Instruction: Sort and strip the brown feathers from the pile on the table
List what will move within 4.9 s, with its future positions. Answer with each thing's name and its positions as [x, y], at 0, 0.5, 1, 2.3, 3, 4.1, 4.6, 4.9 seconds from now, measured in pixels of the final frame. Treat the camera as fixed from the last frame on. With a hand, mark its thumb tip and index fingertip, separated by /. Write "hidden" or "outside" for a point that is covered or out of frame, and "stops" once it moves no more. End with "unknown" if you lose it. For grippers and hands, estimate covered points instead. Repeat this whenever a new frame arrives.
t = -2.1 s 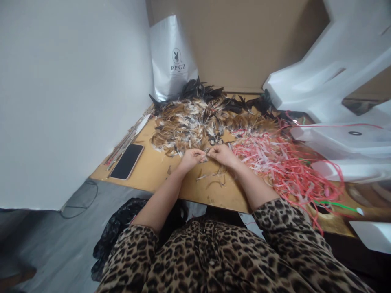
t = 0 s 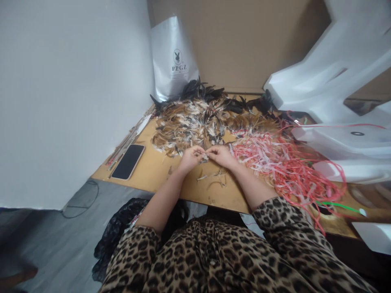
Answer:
bunch of brown feathers: [205, 150] [205, 150] [205, 149] [203, 142] stops
right hand: [207, 154]/[205, 155] [207, 156]/[205, 156] [208, 156]/[206, 156] [208, 147]/[208, 148] [206, 148]/[210, 150] [206, 151]/[208, 152] stops

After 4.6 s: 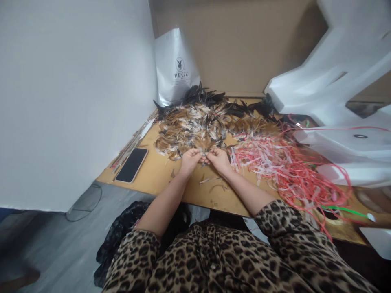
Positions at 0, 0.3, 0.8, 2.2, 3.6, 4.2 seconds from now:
bunch of brown feathers: [204, 147] [204, 147] [204, 148] hidden [242, 123] hidden
left hand: [205, 153]/[201, 153] [206, 154]/[202, 154] [207, 157]/[203, 156] [206, 158]/[207, 159] [188, 144]/[191, 147] [187, 143]/[190, 147]

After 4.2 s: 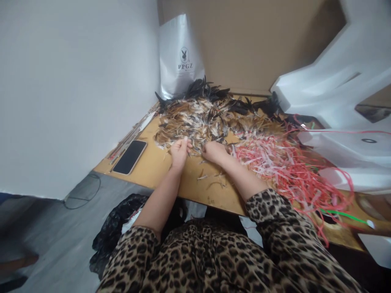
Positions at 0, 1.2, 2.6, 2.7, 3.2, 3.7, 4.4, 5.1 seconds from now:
bunch of brown and white feathers: [189, 142] [198, 139] [185, 136] [184, 136] [193, 138] [195, 140] stops
left hand: [187, 137]/[190, 142] [200, 147]/[200, 145] [188, 140]/[186, 141] [189, 140]/[186, 141] [196, 145]/[195, 144] [199, 146]/[197, 146] [202, 149]/[200, 150] [199, 147]/[200, 147]
right hand: [205, 153]/[205, 153] [200, 144]/[201, 144] [200, 154]/[201, 154] [202, 153]/[202, 154] [204, 143]/[206, 143] [197, 144]/[198, 144] [212, 136]/[211, 133] [208, 139]/[210, 141]

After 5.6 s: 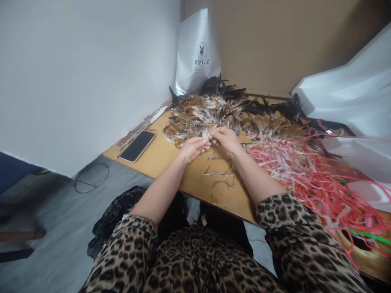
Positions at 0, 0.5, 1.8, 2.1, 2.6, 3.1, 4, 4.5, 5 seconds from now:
bunch of brown and white feathers: [206, 133] [207, 134] [193, 126] [194, 126] [192, 127] [198, 129] [203, 132] [184, 123] [184, 124]
left hand: [208, 141]/[209, 141] [211, 143]/[211, 144] [196, 133]/[197, 134] [197, 133]/[198, 134] [196, 134]/[197, 132] [201, 135]/[203, 135] [206, 139]/[207, 139] [189, 128]/[190, 129] [188, 128]/[188, 129]
right hand: [210, 132]/[211, 135] [207, 138]/[210, 141] [209, 134]/[209, 133] [203, 124]/[204, 123] [204, 140]/[200, 140] [202, 142]/[204, 145] [205, 135]/[208, 138] [200, 146]/[201, 147] [201, 147]/[201, 149]

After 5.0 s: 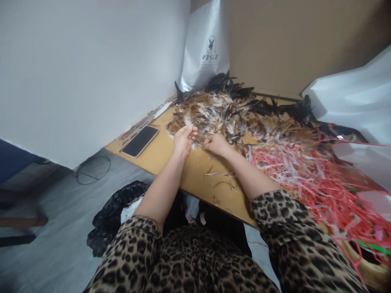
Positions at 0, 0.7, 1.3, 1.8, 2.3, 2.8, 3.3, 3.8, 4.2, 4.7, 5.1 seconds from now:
bunch of brown and white feathers: [188, 121] [201, 128] [201, 127] [205, 128] [180, 118] [179, 118] [190, 121] [203, 130] stops
left hand: [193, 126]/[193, 127] [204, 135]/[205, 134] [204, 134]/[205, 134] [209, 135]/[208, 137] [186, 123]/[187, 125] [185, 123]/[186, 125] [195, 127]/[195, 129] [205, 135]/[206, 136] [207, 137]/[205, 138] stops
right hand: [205, 146]/[205, 148] [207, 132]/[207, 133] [208, 130]/[213, 134] [207, 130]/[211, 135] [202, 137]/[202, 139] [189, 145]/[195, 141] [206, 139]/[208, 141] [208, 135]/[211, 137] stops

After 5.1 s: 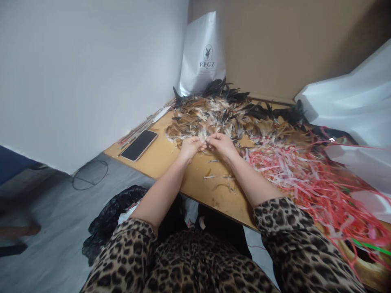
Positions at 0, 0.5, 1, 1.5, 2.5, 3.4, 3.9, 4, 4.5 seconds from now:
bunch of brown and white feathers: [203, 134] [204, 134] [204, 133] [205, 134] [207, 134] [205, 135] [210, 134] [210, 135] [181, 119]
left hand: [207, 140]/[205, 142] [207, 139]/[205, 141] [207, 139]/[205, 141] [207, 140]/[206, 141] [208, 142]/[208, 143] [209, 141]/[208, 143] [211, 145]/[210, 146] [210, 145]/[211, 146] [187, 127]/[188, 129]
right hand: [206, 139]/[208, 140] [206, 139]/[208, 141] [207, 138]/[208, 139] [208, 136]/[211, 140] [206, 137]/[209, 141] [206, 141]/[208, 142] [206, 139]/[209, 143] [206, 139]/[209, 143] [201, 134]/[200, 135]

